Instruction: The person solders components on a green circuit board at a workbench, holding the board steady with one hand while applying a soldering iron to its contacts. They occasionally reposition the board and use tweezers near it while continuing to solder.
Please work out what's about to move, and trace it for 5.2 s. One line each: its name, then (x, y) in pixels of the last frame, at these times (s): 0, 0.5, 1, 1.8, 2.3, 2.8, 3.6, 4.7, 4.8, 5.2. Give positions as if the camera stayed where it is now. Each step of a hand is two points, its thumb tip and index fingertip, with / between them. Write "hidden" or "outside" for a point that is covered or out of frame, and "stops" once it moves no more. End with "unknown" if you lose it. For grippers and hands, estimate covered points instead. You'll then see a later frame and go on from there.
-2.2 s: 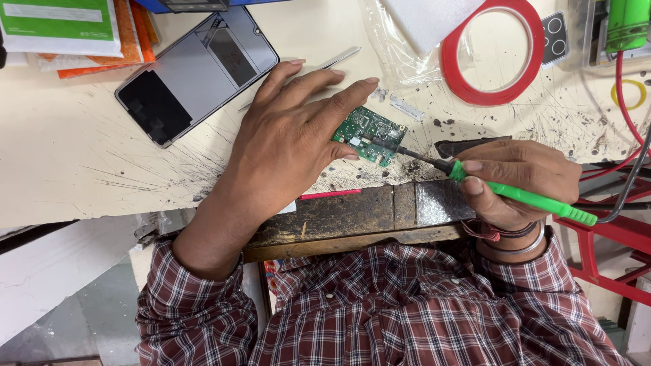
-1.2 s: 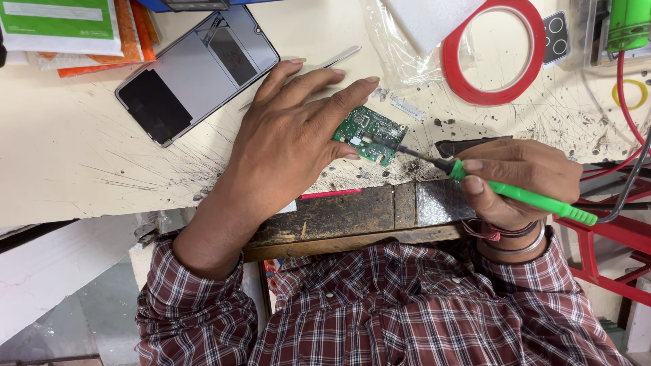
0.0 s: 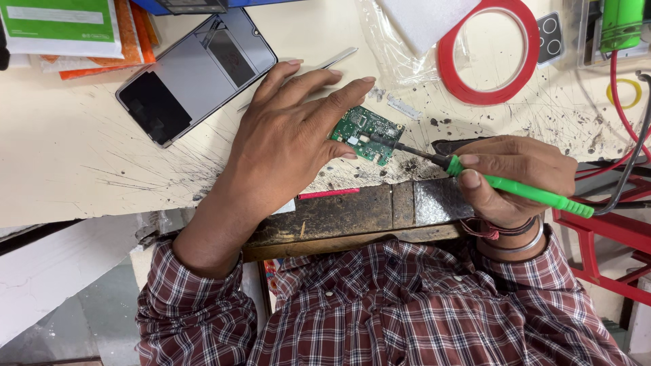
green-handled soldering iron: (494, 182) (492, 184) (494, 181) (493, 182) (490, 184) (491, 181) (489, 184) (480, 175) stops

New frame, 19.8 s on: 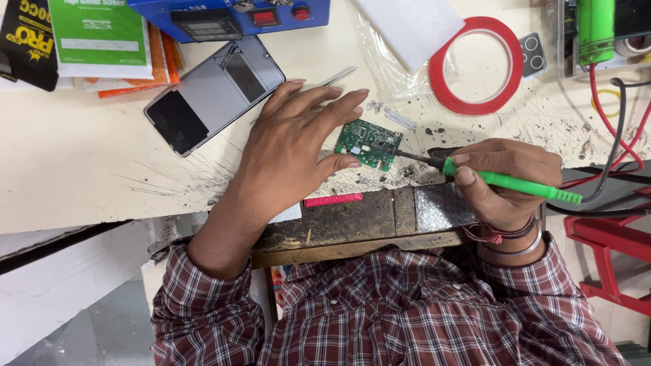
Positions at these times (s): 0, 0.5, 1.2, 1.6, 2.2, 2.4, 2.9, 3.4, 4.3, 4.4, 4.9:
green-handled soldering iron: (485, 178) (486, 179) (489, 177) (489, 175) (486, 179) (489, 177) (470, 162) (459, 148) (476, 147) (476, 148) (481, 150)
green circuit board: (368, 144) (369, 144) (369, 145) (369, 145) (368, 145) (368, 145) (362, 139) (358, 132) (372, 140) stops
left hand: (357, 166)/(363, 88) (358, 167)/(364, 89) (358, 166)/(365, 89) (357, 168)/(365, 90) (358, 169)/(366, 91) (357, 169)/(364, 94) (351, 159)/(361, 94) (346, 152)/(355, 89) (360, 156)/(374, 89) (360, 157)/(374, 90) (362, 159)/(377, 93)
right hand: (457, 166)/(463, 162) (460, 166)/(465, 163) (461, 165)/(466, 161) (460, 166)/(466, 161) (459, 165)/(465, 161) (459, 165)/(465, 161) (445, 148)/(450, 149) (435, 137)/(437, 140) (453, 136)/(454, 139) stops

